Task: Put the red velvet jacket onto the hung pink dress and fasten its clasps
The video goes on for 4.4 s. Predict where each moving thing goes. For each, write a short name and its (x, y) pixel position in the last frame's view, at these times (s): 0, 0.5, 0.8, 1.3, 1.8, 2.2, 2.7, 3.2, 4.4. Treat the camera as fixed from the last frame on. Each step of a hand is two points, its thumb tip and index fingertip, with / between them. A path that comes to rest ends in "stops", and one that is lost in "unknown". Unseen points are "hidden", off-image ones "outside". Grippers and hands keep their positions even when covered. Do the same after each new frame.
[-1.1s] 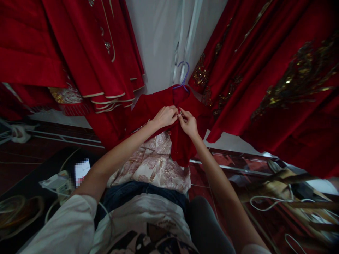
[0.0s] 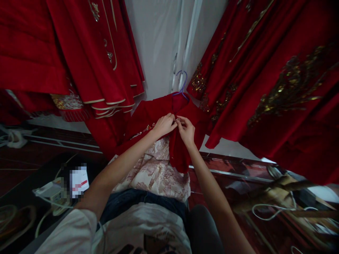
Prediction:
left hand: (176, 122)/(174, 122) (177, 123)/(176, 123) (178, 123)/(177, 123) (179, 122)/(178, 122) (180, 121)/(180, 120) (177, 120)/(176, 119) (177, 119)/(177, 119) (179, 119)/(180, 119) (163, 133)/(161, 131)
right hand: (179, 121)/(177, 117) (179, 119)/(178, 114) (178, 121)/(178, 114) (179, 120)/(179, 114) (179, 119)/(179, 113) (179, 118)/(180, 115) (179, 118)/(179, 114) (180, 117)/(180, 112) (162, 139)/(170, 133)

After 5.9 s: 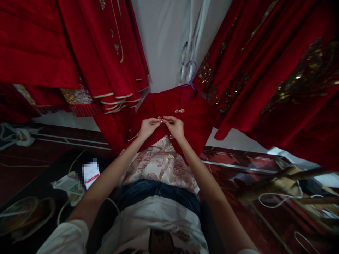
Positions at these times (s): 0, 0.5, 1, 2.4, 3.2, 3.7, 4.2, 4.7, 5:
left hand: (162, 123)/(161, 121) (150, 132)/(151, 128) (153, 138)/(152, 135) (161, 143)/(161, 143) (164, 144)/(162, 145) (162, 144)/(162, 145) (163, 143)/(163, 141) (164, 142)/(164, 142) (165, 140)/(165, 139)
right hand: (164, 120)/(163, 118) (170, 130)/(167, 127) (171, 152)/(174, 143) (165, 141)/(166, 139) (167, 141)/(164, 140) (166, 140)/(163, 140) (178, 135)/(175, 133) (175, 136)/(172, 136) (176, 136)/(173, 136)

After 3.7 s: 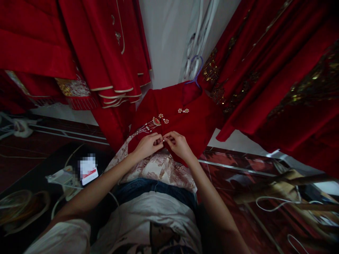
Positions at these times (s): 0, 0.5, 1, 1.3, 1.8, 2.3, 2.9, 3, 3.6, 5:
red velvet jacket: (173, 123) (172, 123) (173, 123) (172, 122) (173, 122) (174, 122) (179, 121) (179, 121) (181, 121) (139, 128)
pink brocade dress: (157, 168) (157, 168) (157, 168) (157, 168) (157, 168) (157, 168) (157, 168) (157, 168) (157, 168) (166, 148)
purple clothes hanger: (194, 80) (194, 80) (194, 80) (194, 80) (194, 80) (194, 80) (194, 80) (194, 80) (194, 80) (191, 89)
left hand: (161, 143)/(161, 144) (163, 142)/(163, 140) (165, 141)/(164, 141) (165, 139)/(165, 138) (165, 121)/(164, 119) (171, 114)/(171, 115) (188, 112)/(186, 112) (188, 112)/(186, 112) (186, 108)/(182, 106) (158, 90)/(159, 92)
right hand: (166, 139)/(163, 139) (179, 134)/(176, 133) (176, 136)/(173, 135) (177, 136)/(174, 135) (176, 136)/(173, 136) (177, 136)/(174, 136) (184, 133)/(181, 133) (189, 129)/(186, 129) (194, 90)/(186, 93) (214, 109)/(213, 112)

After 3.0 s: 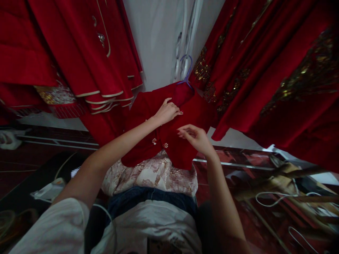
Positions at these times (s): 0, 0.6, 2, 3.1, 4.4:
red velvet jacket: (169, 124) (172, 125) (126, 135) (136, 125) (136, 125)
pink brocade dress: (153, 174) (153, 174) (159, 152) (158, 155) (162, 156)
purple clothes hanger: (186, 80) (186, 80) (182, 89) stops
left hand: (180, 113)/(179, 113) (179, 109)/(175, 107) (148, 92)/(150, 94) (155, 129)/(153, 129) (190, 128)/(188, 129)
right hand: (181, 131)/(179, 131) (184, 91)/(177, 94) (206, 108)/(206, 111) (206, 124)/(206, 126) (214, 100)/(212, 102)

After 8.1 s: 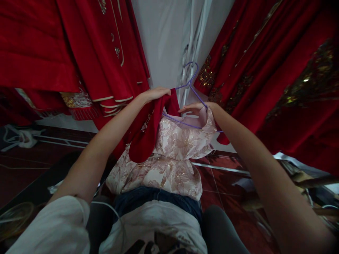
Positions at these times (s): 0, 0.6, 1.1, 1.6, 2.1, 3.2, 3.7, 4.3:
red velvet jacket: (147, 128) (152, 124) (162, 125) (176, 126) stops
left hand: (170, 94)/(169, 98) (172, 100)/(171, 103) (176, 106)/(175, 105) (173, 113)/(173, 106) (176, 123)/(179, 115) (176, 122)/(177, 120) (178, 122)/(178, 121) (174, 121)/(180, 121)
right hand: (182, 109)/(182, 112) (206, 100)/(209, 98) (230, 118)/(232, 111) (179, 116)/(180, 112) (179, 119)/(180, 116) (180, 118)/(180, 116) (180, 119)/(180, 115) (182, 137)/(185, 127)

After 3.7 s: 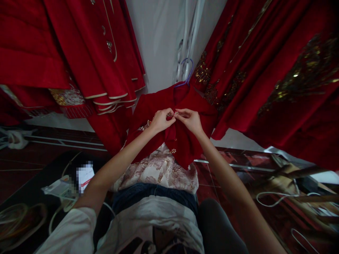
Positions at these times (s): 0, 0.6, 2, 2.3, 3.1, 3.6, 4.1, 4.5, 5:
left hand: (174, 118)/(174, 118) (170, 118)/(175, 118) (154, 120)/(155, 120) (156, 122)/(156, 120) (153, 123)/(151, 121) (156, 123)/(154, 121) (156, 123)/(155, 120) (156, 122)/(155, 121) (148, 143)/(145, 138)
right hand: (175, 115)/(175, 111) (178, 133)/(181, 123) (159, 122)/(160, 119) (159, 121)/(158, 118) (160, 124)/(160, 120) (158, 122)/(157, 120) (158, 121)/(157, 120) (158, 121)/(157, 120) (169, 144)/(169, 142)

